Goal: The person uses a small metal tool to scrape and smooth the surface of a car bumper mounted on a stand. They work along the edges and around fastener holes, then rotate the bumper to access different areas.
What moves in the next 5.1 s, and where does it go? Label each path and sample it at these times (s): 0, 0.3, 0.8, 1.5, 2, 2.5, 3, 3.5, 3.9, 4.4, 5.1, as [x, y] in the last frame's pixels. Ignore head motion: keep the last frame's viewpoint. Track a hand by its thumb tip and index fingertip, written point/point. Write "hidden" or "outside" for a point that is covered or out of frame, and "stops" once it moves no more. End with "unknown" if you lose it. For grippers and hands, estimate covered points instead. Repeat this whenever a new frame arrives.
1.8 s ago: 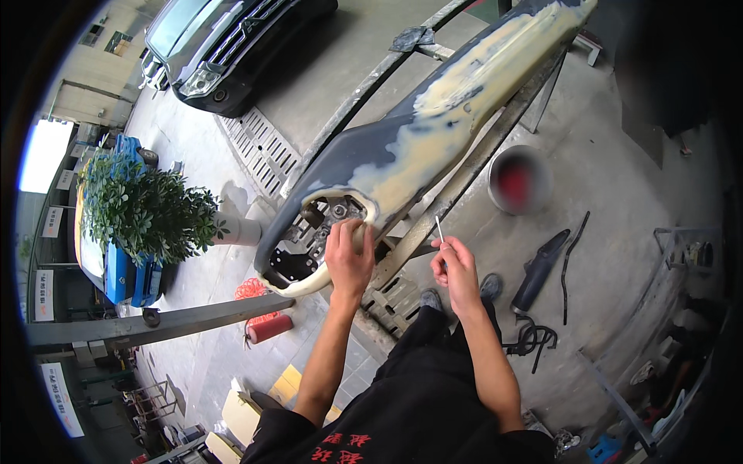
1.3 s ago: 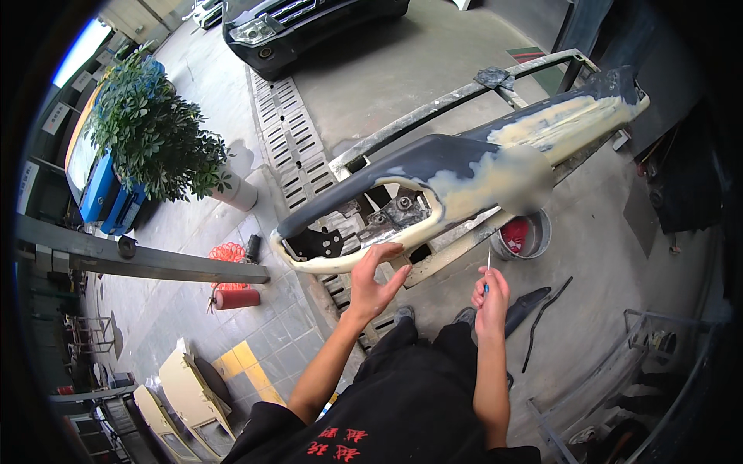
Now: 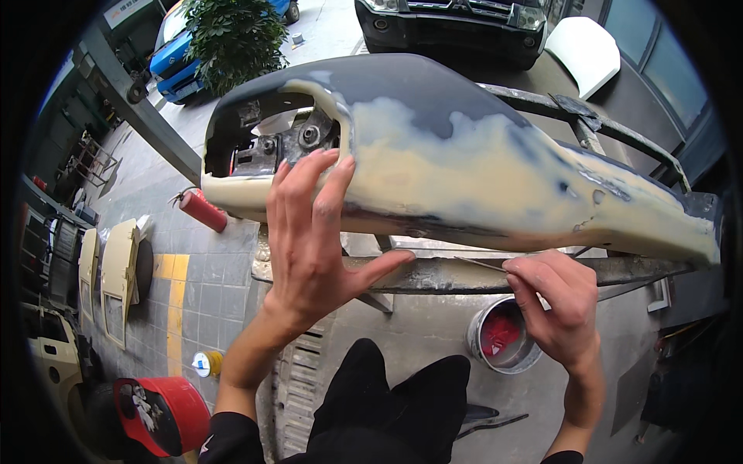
thin metal scraping tool: [485, 266] [532, 227] [479, 219] [525, 225] [551, 243] [543, 235] [561, 205] [510, 191] [545, 211] [534, 218] [541, 265]
gray car bumper with beige filler: [464, 174] [443, 152] [450, 130] [421, 161] [422, 165] [404, 196] [389, 169] [424, 164] [428, 159] [434, 179] [437, 184]
left hand: [398, 249]/[350, 162] [383, 208]/[326, 148] [380, 144]/[319, 151] [329, 158]/[314, 161] [330, 168]/[310, 171] [258, 241]/[235, 226] [237, 235]/[250, 203] [242, 214]/[231, 181] [244, 207]/[232, 173] [228, 230]/[233, 181] [246, 215]/[239, 180]
right hand: [515, 275]/[517, 268] [536, 251]/[541, 250] [486, 236]/[511, 248] [508, 241]/[526, 224] [507, 239]/[531, 246] [510, 247]/[533, 249] [506, 214]/[534, 215] [489, 214]/[515, 213] [504, 213]/[525, 217] [486, 217]/[519, 235] [490, 247]/[518, 260]

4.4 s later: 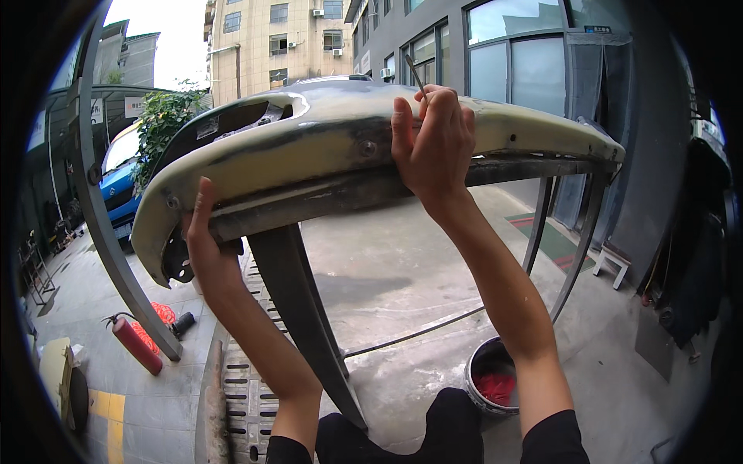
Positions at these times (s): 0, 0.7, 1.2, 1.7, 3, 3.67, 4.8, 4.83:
thin metal scraping tool: [418, 80] [439, 96] [423, 92] [420, 96] [404, 181] [386, 188] [395, 193] [397, 193]
gray car bumper with beige filler: [360, 128] [362, 128] [366, 121] [370, 120] [343, 139] stops
left hand: [190, 184]/[196, 174] [205, 189]/[200, 178] [187, 198]/[187, 187] [190, 201]/[190, 190] [248, 312]/[264, 332] [362, 194]/[360, 183] [388, 196]/[389, 197] [389, 195]/[390, 195]
right hand: [397, 103]/[422, 105] [407, 110]/[431, 117] [403, 110]/[426, 118] [411, 110]/[432, 121] [403, 205]/[387, 204] [403, 205]/[386, 221] [411, 210]/[394, 231] [412, 210]/[396, 231]

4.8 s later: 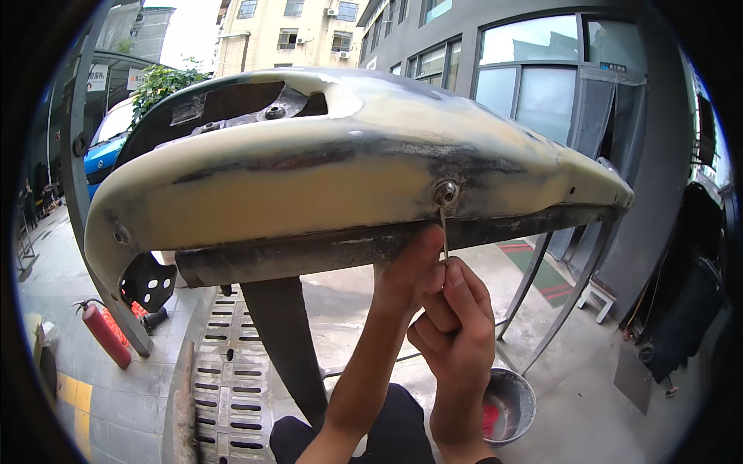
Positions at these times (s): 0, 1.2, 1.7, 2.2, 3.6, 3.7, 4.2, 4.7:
thin metal scraping tool: [445, 239] [452, 237] [457, 233] [460, 230] [459, 228] [463, 230] [466, 227] [464, 223]
left hand: [425, 233]/[423, 232] [440, 237]/[435, 229] [445, 237]/[435, 213] [452, 235]/[431, 199] [452, 225]/[423, 191] [453, 226]/[423, 191] [458, 221]/[425, 183] [458, 221]/[433, 188]
right hand: [459, 262]/[439, 288] [467, 254]/[448, 285] [473, 251]/[457, 282] [467, 252]/[453, 262] [473, 245]/[464, 272] [477, 246]/[469, 278] [484, 240]/[481, 277] [482, 238]/[474, 268]

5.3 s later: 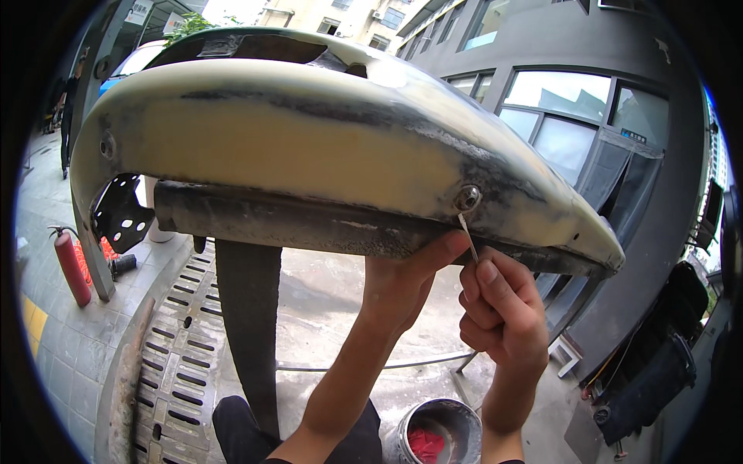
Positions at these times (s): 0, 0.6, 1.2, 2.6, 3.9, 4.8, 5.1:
thin metal scraping tool: [470, 242] [468, 237] [464, 239] [459, 241] [461, 255] [461, 244] [457, 249]
left hand: [461, 238]/[438, 189] [453, 229]/[434, 181] [456, 240]/[437, 203] [454, 235]/[433, 202] [460, 236]/[441, 265] [456, 239]/[451, 243] [454, 243]/[442, 265]
right hand: [488, 259]/[485, 297] [484, 253]/[473, 289] [481, 256]/[473, 296] [470, 261]/[457, 297] [469, 275]/[437, 304] [458, 267]/[429, 293] [468, 269]/[441, 301]

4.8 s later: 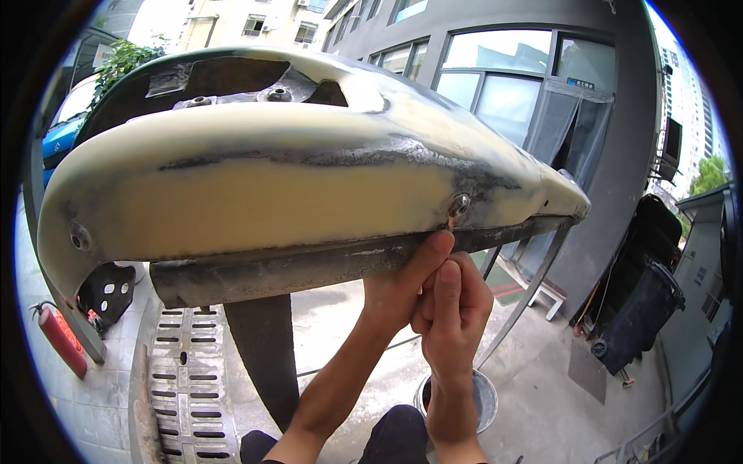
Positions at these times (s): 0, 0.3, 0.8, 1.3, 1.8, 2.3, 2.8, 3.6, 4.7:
thin metal scraping tool: [449, 238] [447, 244] [447, 233] [453, 240] [444, 226] [454, 241] [460, 226] [456, 215] [456, 211]
left hand: [443, 233]/[438, 237] [443, 238]/[436, 261] [438, 231]/[434, 239] [448, 236]/[441, 253] [437, 236]/[433, 238] [444, 233]/[432, 217] [445, 231]/[391, 197] [445, 220]/[412, 205] [451, 221]/[411, 203]
right hand: [451, 260]/[429, 287] [460, 260]/[442, 293] [457, 257]/[440, 290] [465, 258]/[447, 294] [459, 249]/[450, 289] [465, 244]/[464, 287] [470, 238]/[482, 256] [487, 234]/[468, 213] [487, 227]/[465, 204]

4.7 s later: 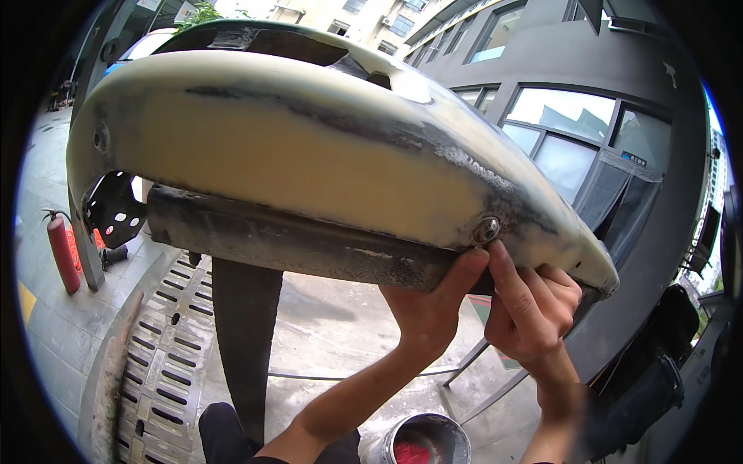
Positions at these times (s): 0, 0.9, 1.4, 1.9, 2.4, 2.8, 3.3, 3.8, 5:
thin metal scraping tool: [488, 246] [479, 248] [482, 252] [478, 252] [476, 249] [474, 248] [472, 240] [475, 240] [472, 264]
left hand: [480, 253]/[443, 225] [475, 252]/[442, 224] [473, 261]/[450, 231] [467, 257]/[455, 238] [468, 258]/[452, 241] [463, 253]/[449, 240] [460, 254]/[444, 235] [461, 254]/[442, 231] [463, 264]/[440, 225]
right hand: [516, 273]/[498, 239] [500, 276]/[491, 243] [490, 286]/[487, 252] [481, 291]/[484, 254] [472, 284]/[480, 253] [468, 288]/[475, 253] [472, 277]/[480, 245] [463, 282]/[482, 243] [472, 302]/[482, 267]

